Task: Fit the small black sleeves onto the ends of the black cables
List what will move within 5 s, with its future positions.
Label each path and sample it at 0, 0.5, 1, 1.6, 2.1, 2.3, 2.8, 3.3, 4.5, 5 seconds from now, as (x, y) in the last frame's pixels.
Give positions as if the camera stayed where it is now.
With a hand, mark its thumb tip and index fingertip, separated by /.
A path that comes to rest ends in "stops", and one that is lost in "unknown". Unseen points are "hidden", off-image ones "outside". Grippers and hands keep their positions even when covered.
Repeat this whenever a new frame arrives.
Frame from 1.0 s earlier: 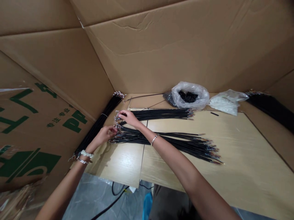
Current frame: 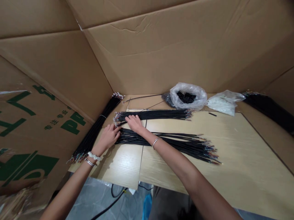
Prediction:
small black sleeves (handful): hidden hidden hidden (192, 94) (194, 100) (195, 103) (205, 124) (207, 125) hidden hidden
black cable with wire ends: hidden hidden hidden hidden hidden hidden (146, 117) (151, 117) (154, 117) (154, 117)
left hand: (120, 132)/(121, 127) (141, 125)/(141, 122) (173, 118)/(174, 112) (174, 118)/(173, 116) (174, 118)/(173, 116) (176, 119)/(175, 116) (181, 120)/(179, 119) (187, 123)/(191, 120) (196, 126)/(192, 127) (196, 127)/(193, 127)
right hand: (129, 121)/(127, 120) (167, 120)/(163, 120) (188, 98)/(185, 95) (190, 91)/(189, 92) unknown

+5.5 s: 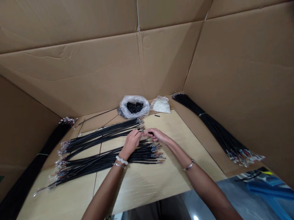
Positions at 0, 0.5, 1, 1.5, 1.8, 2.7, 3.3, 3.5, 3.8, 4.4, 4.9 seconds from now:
right hand: (146, 132)/(145, 135) (143, 130)/(146, 131) (144, 129)/(145, 132) (143, 132)/(143, 132) (142, 133)/(142, 133) (145, 133)/(143, 133) (143, 130)/(142, 130) (143, 132)/(141, 131) (143, 132)/(141, 130) (144, 129)/(142, 131) (143, 133)/(144, 135)

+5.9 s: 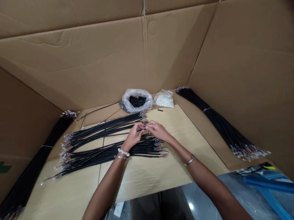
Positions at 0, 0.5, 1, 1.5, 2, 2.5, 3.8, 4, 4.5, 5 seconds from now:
right hand: (146, 127)/(148, 132) (146, 128)/(145, 130) (146, 127)/(149, 132) (148, 124)/(152, 130) (148, 123)/(151, 132) (147, 125)/(151, 132) (148, 123)/(147, 126) (148, 125)/(145, 124) (147, 125)/(146, 127) (148, 124)/(147, 124)

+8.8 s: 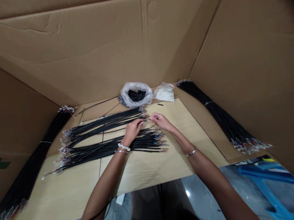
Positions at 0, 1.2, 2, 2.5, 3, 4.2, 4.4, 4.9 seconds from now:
left hand: (143, 123)/(144, 121) (145, 125)/(147, 123) (146, 125)/(147, 124) (139, 120)/(140, 123) (133, 119)/(135, 127) (143, 124)/(143, 122) (144, 125)/(143, 126) (146, 126)/(146, 126)
right hand: (149, 117)/(152, 121) (147, 121)/(149, 126) (148, 119)/(154, 125) (154, 118)/(150, 120) (150, 128)/(148, 128) (152, 120)/(149, 122) (148, 123)/(148, 125) (148, 124)/(150, 128)

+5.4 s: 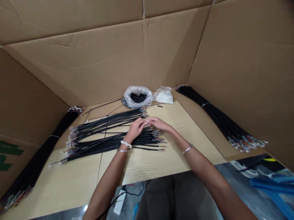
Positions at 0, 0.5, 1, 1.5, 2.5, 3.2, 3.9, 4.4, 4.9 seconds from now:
left hand: (147, 124)/(148, 125) (146, 123)/(147, 123) (146, 122)/(146, 122) (143, 120)/(144, 121) (145, 122)/(145, 122) (145, 122)/(146, 124) (145, 122)/(146, 124) (142, 125)/(144, 120) (143, 123)/(143, 123)
right hand: (146, 120)/(150, 125) (146, 120)/(150, 124) (151, 122)/(147, 119) (146, 120)/(147, 120) (146, 120)/(146, 120) (146, 120)/(146, 120) (146, 121)/(145, 121) (145, 122)/(144, 122) (145, 121)/(146, 123)

